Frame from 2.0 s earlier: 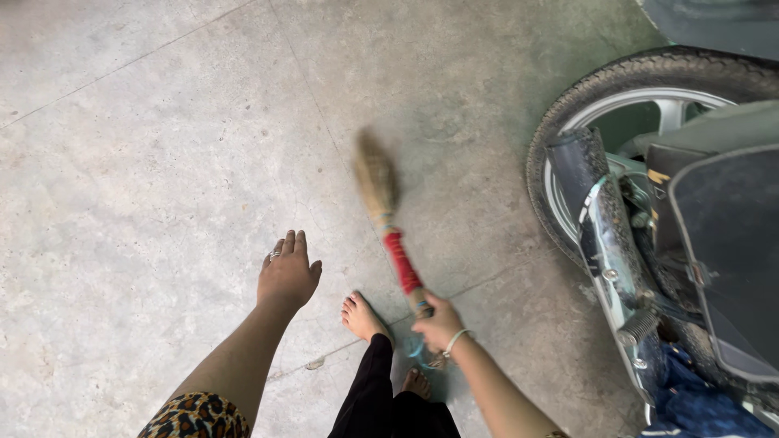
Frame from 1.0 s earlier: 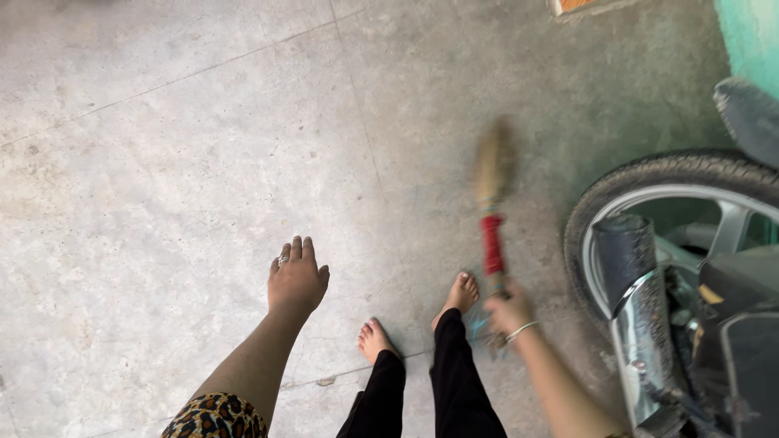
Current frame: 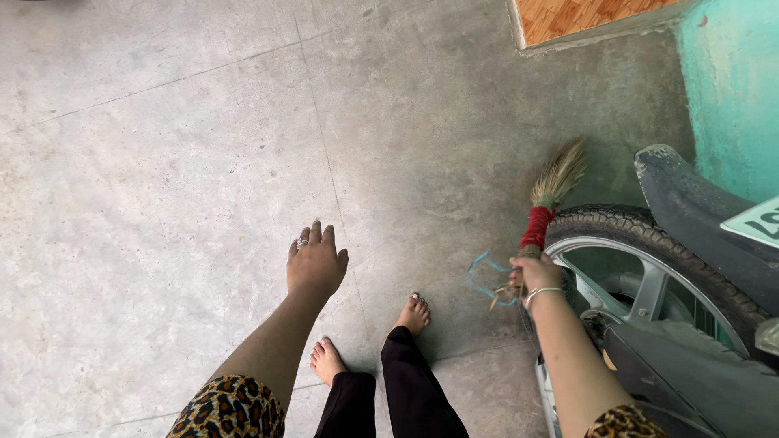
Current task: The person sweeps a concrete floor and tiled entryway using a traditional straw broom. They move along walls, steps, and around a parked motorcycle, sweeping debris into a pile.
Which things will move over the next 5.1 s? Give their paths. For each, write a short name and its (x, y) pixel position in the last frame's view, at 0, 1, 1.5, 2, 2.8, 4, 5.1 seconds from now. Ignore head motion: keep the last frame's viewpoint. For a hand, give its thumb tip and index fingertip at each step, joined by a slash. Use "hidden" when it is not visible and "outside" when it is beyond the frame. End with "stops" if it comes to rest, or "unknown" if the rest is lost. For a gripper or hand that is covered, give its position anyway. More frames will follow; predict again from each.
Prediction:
straw broom with red-wrapped handle: (540, 217) (516, 172) (525, 172) (378, 136) (668, 101) (560, 23) outside
left hand: (343, 253)/(327, 226) (377, 195)/(363, 155) (350, 172)/(338, 138) (326, 142)/(313, 109) (394, 123)/(378, 89) (375, 64)/(361, 36) (343, 26)/(320, 4)
right hand: (512, 259)/(520, 254) (504, 249)/(515, 226) (499, 234)/(505, 223) (405, 220)/(412, 186) (653, 140)/(655, 140) (550, 90)/(558, 74) outside

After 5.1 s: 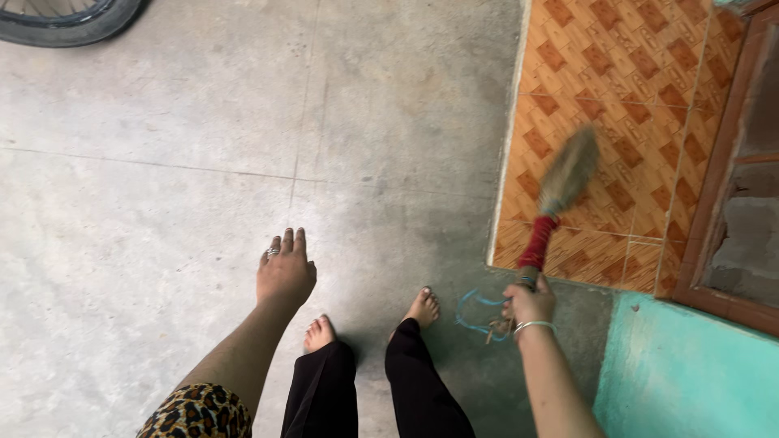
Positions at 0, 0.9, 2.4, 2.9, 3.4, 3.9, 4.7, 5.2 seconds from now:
straw broom with red-wrapped handle: (544, 229) (510, 194) (591, 97) (509, 117) (506, 73) (726, 58) (483, 56) (561, 55)
left hand: (309, 262)/(297, 228) (416, 218)/(410, 182) (372, 146)/(359, 116) (404, 127)/(376, 101) (443, 105)/(418, 80) (467, 86)/(443, 62) (451, 83)/(424, 59) (402, 89)/(373, 69)
right hand: (508, 292)/(521, 274) (502, 282)/(515, 251) (576, 184)/(594, 157) (517, 190)/(514, 179) (545, 162)/(542, 125) (687, 118)/(701, 109) (529, 141)/(523, 104) (551, 110)/(553, 105)

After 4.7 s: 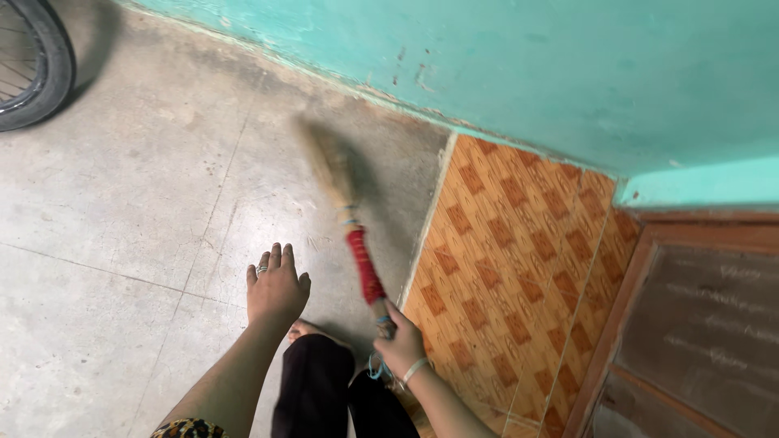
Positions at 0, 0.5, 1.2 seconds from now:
straw broom with red-wrapped handle: (357, 241) (443, 243) (183, 241)
left hand: (303, 277)/(285, 246) (254, 275)/(232, 246) (152, 323)/(120, 304)
right hand: (380, 340)/(387, 296) (422, 298)/(432, 286) (247, 304)/(227, 258)

